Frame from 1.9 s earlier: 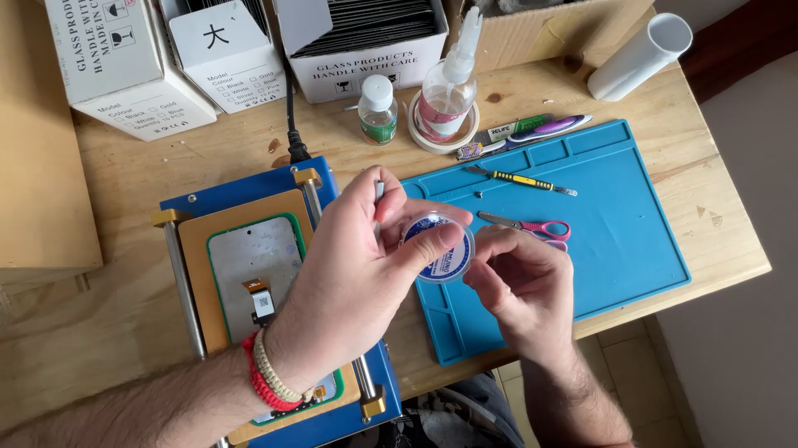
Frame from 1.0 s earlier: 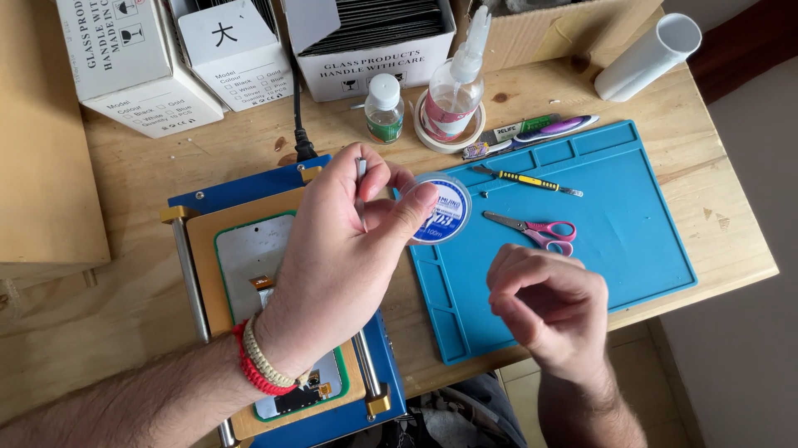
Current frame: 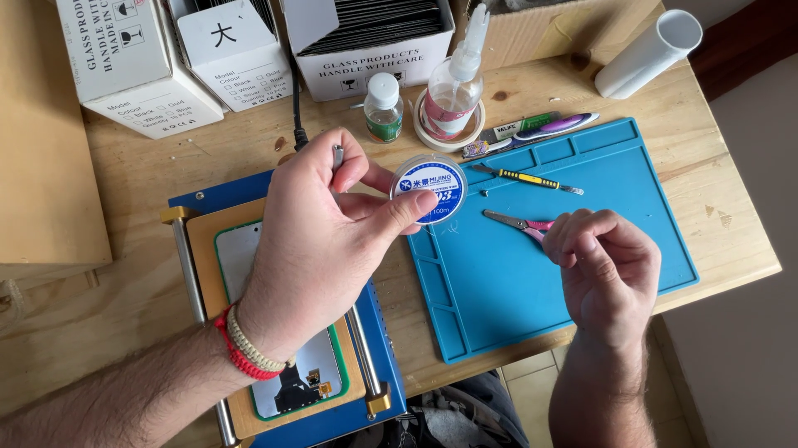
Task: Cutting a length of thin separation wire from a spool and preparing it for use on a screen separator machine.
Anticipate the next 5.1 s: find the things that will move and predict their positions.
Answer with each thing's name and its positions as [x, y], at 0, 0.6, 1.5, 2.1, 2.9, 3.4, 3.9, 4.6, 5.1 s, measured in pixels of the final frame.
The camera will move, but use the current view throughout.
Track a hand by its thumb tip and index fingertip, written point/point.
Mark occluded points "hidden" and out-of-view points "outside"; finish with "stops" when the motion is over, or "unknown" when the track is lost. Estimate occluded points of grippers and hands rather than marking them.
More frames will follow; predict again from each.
round wire spool with blue label: [429, 190] [455, 209] [419, 211] [416, 256] [392, 201] [457, 157] [445, 131] [422, 181] [353, 190]
thin metal rod handle: [337, 159] [366, 179] [358, 187] [369, 211] [341, 172] [359, 154] [332, 135] [361, 134] [308, 162]
left hand: [432, 194]/[350, 199] [459, 218]/[373, 217] [463, 220]/[358, 206] [470, 295]/[360, 250] [426, 206]/[343, 206] [451, 163]/[362, 185] [450, 155]/[338, 178] [451, 203]/[359, 181] [400, 212]/[315, 179]
right hand: [582, 236]/[571, 254] [463, 256]/[464, 253] [457, 314]/[454, 315] [506, 267]/[504, 273] [539, 241]/[539, 244] [505, 240]/[508, 238] [493, 120]/[496, 80] [540, 119]/[533, 93] [555, 256]/[552, 239]

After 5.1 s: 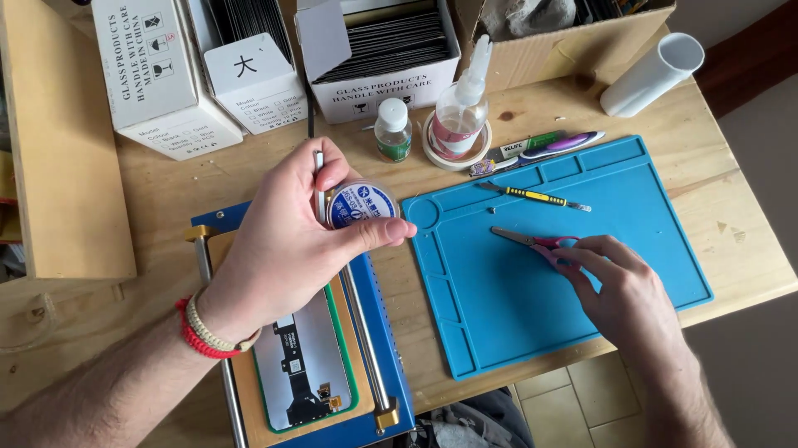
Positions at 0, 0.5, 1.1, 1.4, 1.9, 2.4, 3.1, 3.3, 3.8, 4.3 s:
round wire spool with blue label: [362, 209] [379, 220] [393, 227] [399, 241] [411, 248] [415, 247] [402, 238] [395, 240] [436, 267] [433, 256]
pink-handled scissors: [539, 244] [543, 248] [489, 310] [481, 296] [482, 292] [497, 283] [527, 255] [527, 254] [532, 259] [532, 259]
thin metal rod handle: [319, 183] [355, 175] [377, 180] [388, 189] [413, 192] [415, 192] [368, 191] [355, 196] [399, 214] [388, 212]
left hand: [406, 229]/[326, 199] [421, 212]/[357, 210] [432, 222]/[374, 218] [438, 238]/[386, 230] [449, 247]/[403, 239] [451, 245]/[405, 237] [420, 209]/[367, 227] [415, 217]/[357, 228] [463, 253]/[399, 248] [458, 233]/[391, 236]
right hand: [563, 271]/[560, 254] [574, 255]/[553, 239] [492, 359]/[464, 318] [482, 336]/[454, 307] [483, 322]/[466, 317] [493, 316]/[480, 313] [548, 272]/[545, 252] [554, 268]/[546, 259] [501, 307]/[475, 241] [480, 313]/[474, 321]

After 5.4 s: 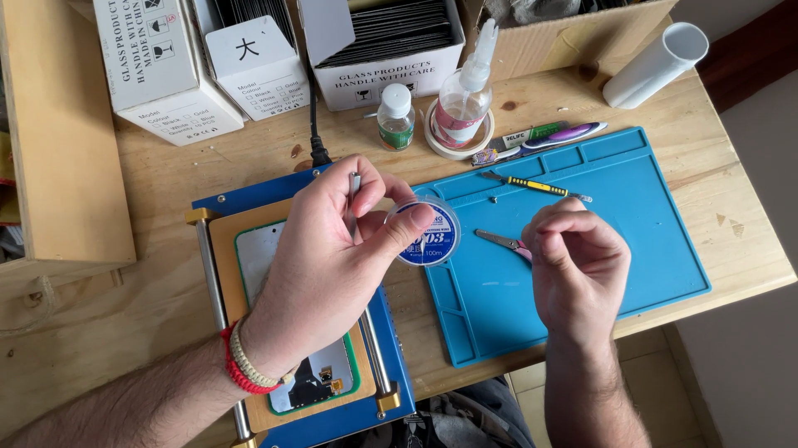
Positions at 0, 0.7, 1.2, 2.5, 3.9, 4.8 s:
round wire spool with blue label: [423, 233] [440, 259] [317, 232] [155, 184] [222, 210] [104, 184]
thin metal rod handle: [353, 199] [374, 222] [248, 206] [81, 170] hidden hidden
left hand: [426, 210]/[361, 224] [449, 247]/[376, 259] [371, 231]/[254, 251] [205, 180]/[98, 207] [119, 259]/[73, 179] [149, 140]/[178, 130]
right hand: [544, 234]/[541, 230] [471, 262]/[471, 246] [396, 233]/[387, 151] [245, 149]/[249, 142] [249, 184]/[248, 163] [251, 151]/[251, 145]

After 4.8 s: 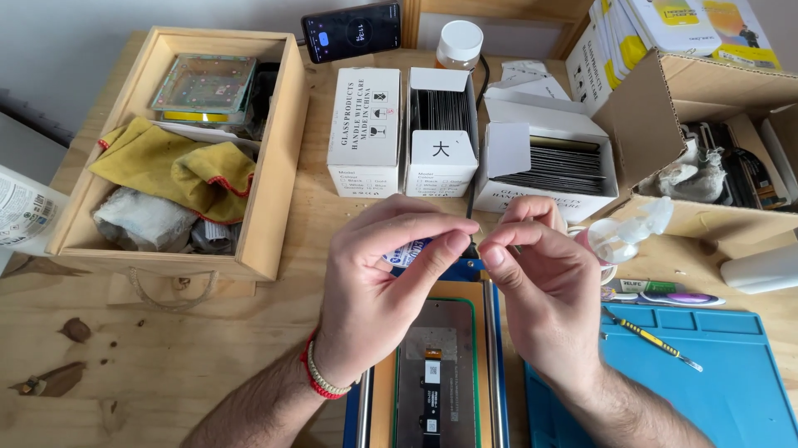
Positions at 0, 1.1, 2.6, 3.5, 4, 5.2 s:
round wire spool with blue label: [407, 250] [423, 279] [423, 287] [406, 276] [434, 309] [476, 324]
left hand: [463, 234]/[474, 230] [473, 267]/[472, 274] [469, 275]/[470, 280] [466, 279]/[491, 266] [485, 308]/[498, 287] [515, 325]/[508, 304]
right hand: [487, 250]/[485, 244] [492, 284]/[491, 270] [482, 283]/[486, 263] [505, 283]/[500, 279] [503, 291]/[495, 291] [540, 265]/[533, 250]

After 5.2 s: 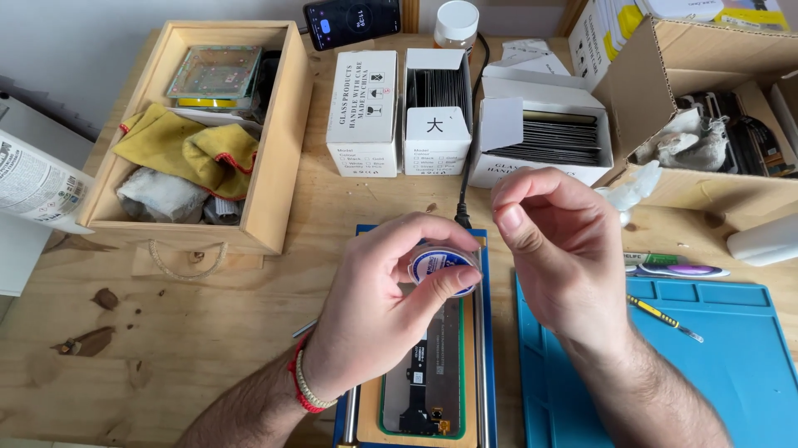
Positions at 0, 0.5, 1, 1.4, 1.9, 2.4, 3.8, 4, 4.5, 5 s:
round wire spool with blue label: [444, 269] [446, 254] [453, 262] [527, 303] [570, 359] [523, 395] [574, 412] [576, 414] [569, 415] [567, 419]
thin metal rod handle: [304, 329] [304, 329] [304, 329] [304, 329] [307, 311] [443, 372] [503, 364] [505, 366] [505, 370] [512, 377]
left hand: [479, 268]/[475, 251] [461, 246]/[449, 229] [400, 279]/[417, 239] [272, 319]/[273, 310] [301, 314]/[306, 308] [436, 368]/[439, 361] [487, 353]/[496, 358] [488, 353]/[498, 360] [482, 357]/[497, 367] [491, 366]/[504, 372]
right hand: [505, 213]/[500, 201] [570, 215]/[532, 159] [448, 271]/[446, 239] [533, 312]/[522, 275] [573, 368]/[573, 339] [511, 406]/[519, 385] [531, 398]/[518, 389] [527, 401]/[514, 389] [517, 402]/[508, 398] [512, 406]/[511, 404]

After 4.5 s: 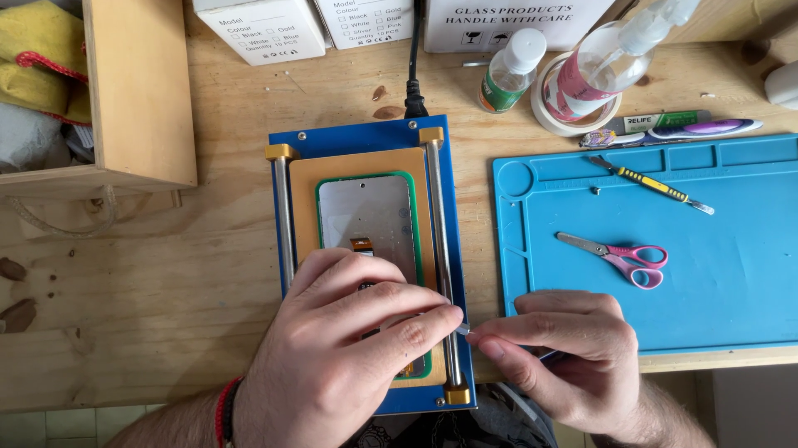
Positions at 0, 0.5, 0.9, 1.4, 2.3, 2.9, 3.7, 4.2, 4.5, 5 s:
round wire spool with blue label: [549, 356] [545, 360] [537, 346] [530, 283] [540, 278] stops
thin metal rod handle: [460, 327] [470, 334] [488, 327] hidden hidden hidden hidden hidden hidden hidden
tiny metal screw cap: [595, 190] [595, 190] [595, 190] [595, 190] [599, 215] [602, 232] [623, 210] stops
left hand: [426, 319]/[453, 318] [439, 328]/[461, 325] [457, 316]/[475, 319] [522, 247]/[514, 270] [528, 219]/[542, 236] [551, 242]/[588, 202] [544, 197]/[546, 211] [543, 199]/[540, 222] [539, 213]/[537, 239] [536, 217]/[534, 240]
right hand: [485, 346]/[475, 337] [479, 350]/[479, 343] [550, 365]/[552, 327] [541, 308]/[552, 265] [591, 194]/[592, 195] [596, 238]/[599, 234] [590, 226]/[599, 224] [559, 249]/[562, 245] stops

